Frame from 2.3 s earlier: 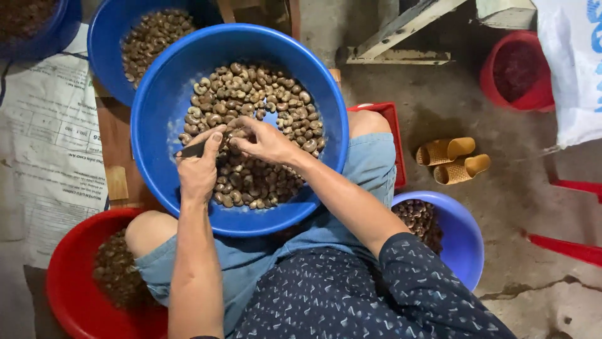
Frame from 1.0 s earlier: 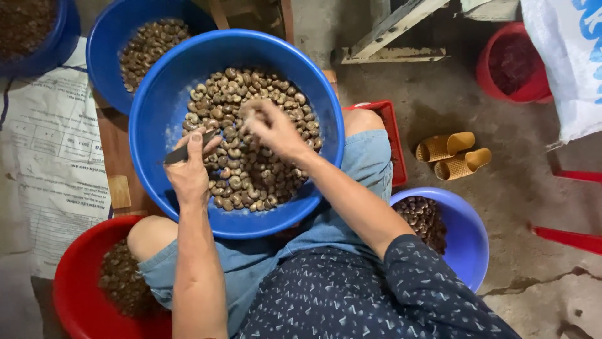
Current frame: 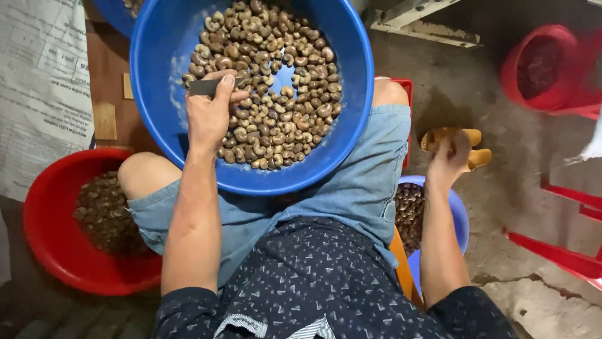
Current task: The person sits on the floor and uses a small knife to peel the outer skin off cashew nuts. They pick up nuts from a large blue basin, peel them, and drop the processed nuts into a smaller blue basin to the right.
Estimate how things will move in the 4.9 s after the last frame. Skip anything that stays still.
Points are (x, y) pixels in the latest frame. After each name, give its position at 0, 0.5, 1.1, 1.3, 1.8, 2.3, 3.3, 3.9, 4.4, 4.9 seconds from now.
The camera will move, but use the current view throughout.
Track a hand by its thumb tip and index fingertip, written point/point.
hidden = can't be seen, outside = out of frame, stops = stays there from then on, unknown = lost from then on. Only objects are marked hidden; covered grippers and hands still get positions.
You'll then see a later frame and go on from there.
small dark knife: (209, 87) (209, 87) (219, 90) (222, 91) (217, 94) (212, 92) (214, 92) (213, 94) stops
brown cashew nut: hidden hidden (255, 84) (255, 85) (254, 82) (254, 80) (255, 86) (259, 85) (257, 86) (296, 75)
left hand: (227, 78)/(232, 73) (228, 80)/(234, 76) (240, 82)/(245, 76) (245, 84)/(248, 78) (245, 84)/(251, 79) (240, 81)/(244, 74) (240, 84)/(242, 79) (244, 82)/(247, 76) (242, 82)/(246, 74) (233, 81)/(237, 77)
right hand: (446, 139)/(457, 132) (325, 101)/(317, 82) (255, 91)/(253, 71) (257, 89)/(252, 69) (258, 90)/(256, 71) (257, 86)/(255, 69) (258, 94)/(256, 75) (259, 86)/(256, 75) (260, 86)/(257, 81) (297, 71)/(301, 62)

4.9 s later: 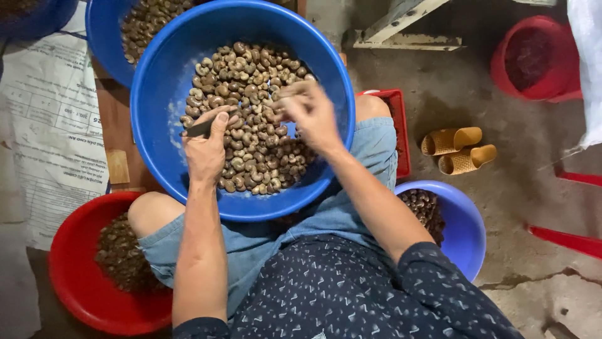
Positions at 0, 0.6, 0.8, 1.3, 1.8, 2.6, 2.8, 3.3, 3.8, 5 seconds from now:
small dark knife: (202, 127) (205, 125) (208, 123) (217, 125) (216, 123) (202, 126) stops
brown cashew nut: hidden hidden hidden hidden (256, 117) (243, 111) (242, 113) (242, 115) (243, 111) (249, 111)
right hand: (281, 99)/(284, 90) (424, 194)/(425, 201) (430, 187)/(438, 188) (294, 138)/(288, 124) (263, 126)/(263, 118) (249, 116)/(243, 102) (248, 118)/(244, 104) (248, 120)/(241, 103) (251, 113)/(241, 101) (252, 117)/(252, 100)

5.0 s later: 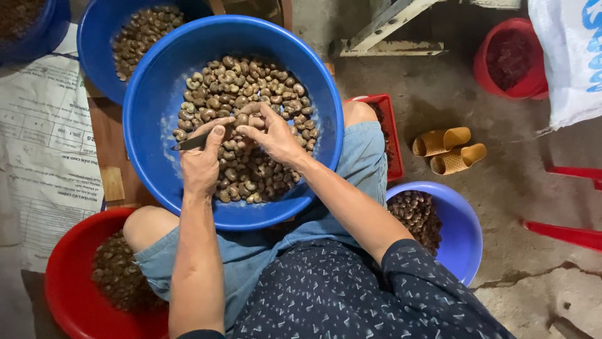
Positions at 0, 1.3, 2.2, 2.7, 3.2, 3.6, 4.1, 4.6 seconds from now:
small dark knife: (197, 141) (201, 144) (196, 140) (204, 138) (208, 136) (210, 138) (206, 143) (202, 146)
right hand: (244, 127)/(244, 111) (245, 126)/(242, 121) (372, 109)/(375, 106) (438, 201)/(434, 206) (342, 106)/(344, 80) (268, 132)/(258, 123) (241, 133)/(241, 123) (239, 139)/(233, 122)

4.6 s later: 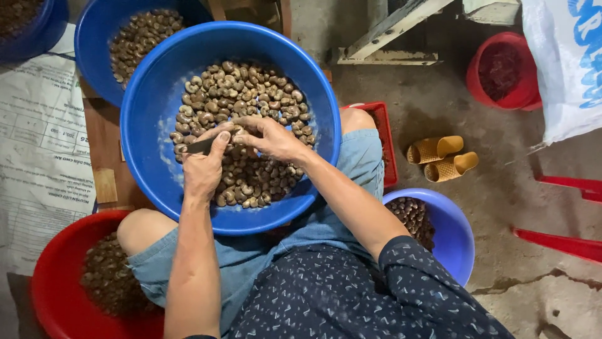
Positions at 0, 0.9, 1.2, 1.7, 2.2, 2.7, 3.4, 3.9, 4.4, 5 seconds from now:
small dark knife: (202, 146) (201, 147) (200, 148) (200, 146) (205, 143) (206, 144) (195, 143) (187, 142) (192, 138) (194, 136)
left hand: (228, 133)/(231, 127) (225, 134)/(229, 128) (226, 133)/(227, 128) (229, 132)/(231, 128) (229, 133)/(231, 129) (231, 135)/(232, 130) (223, 131)/(227, 126) (200, 126)/(207, 122) (210, 123)/(211, 120) (212, 124)/(215, 120)
right hand: (238, 139)/(232, 123) (241, 140)/(236, 122) (240, 139)/(235, 123) (238, 138)/(234, 118) (242, 144)/(236, 120) (241, 140)/(234, 119) (244, 135)/(238, 124) (335, 108)/(334, 99) (423, 211)/(428, 223) (296, 123)/(287, 105)

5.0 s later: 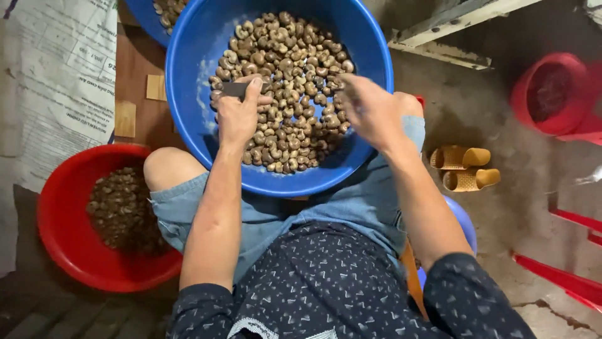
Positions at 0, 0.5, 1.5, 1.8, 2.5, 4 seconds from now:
small dark knife: (237, 89) (247, 91) (239, 95) (234, 94) (239, 96) (246, 99)
brown cashew nut: hidden hidden (273, 88) (273, 85) (274, 93) (272, 101)
left hand: (258, 81)/(261, 78) (267, 87)/(269, 83) (264, 84)/(266, 78) (259, 84)/(263, 81) (262, 89)/(266, 88) (271, 96)/(272, 94)
right hand: (344, 99)/(341, 77) (309, 89)/(308, 82) (276, 91)/(271, 76) (277, 92)/(272, 75) (270, 102)/(271, 80) (267, 110)/(272, 95)

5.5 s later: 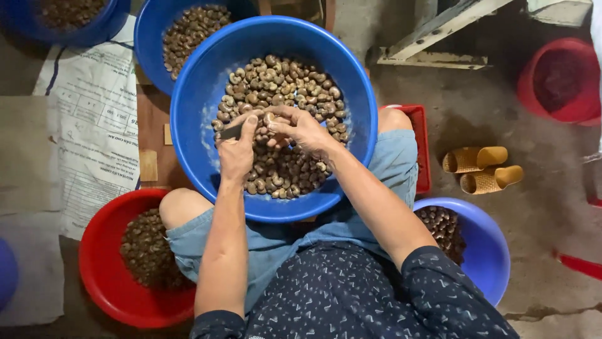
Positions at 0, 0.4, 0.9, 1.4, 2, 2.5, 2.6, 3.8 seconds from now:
small dark knife: (232, 132) (234, 130) (239, 128) (247, 128) (256, 128) (234, 129) (235, 129) (244, 130)
brown cashew nut: (268, 119) (297, 108) hidden hidden hidden hidden hidden hidden
left hand: (254, 119)/(258, 114) (256, 118)/(261, 117) (253, 118)/(259, 114) (264, 118)/(268, 115) (271, 119)/(273, 115) (253, 114)/(258, 111) (256, 116)/(260, 113) (265, 120)/(270, 119)
right hand: (273, 125)/(268, 110) (294, 110)/(292, 97) (438, 197)/(443, 194) (445, 146)/(464, 135) (330, 139)/(326, 129) (275, 123)/(271, 118) (273, 122)/(267, 115) (279, 132)/(277, 111)

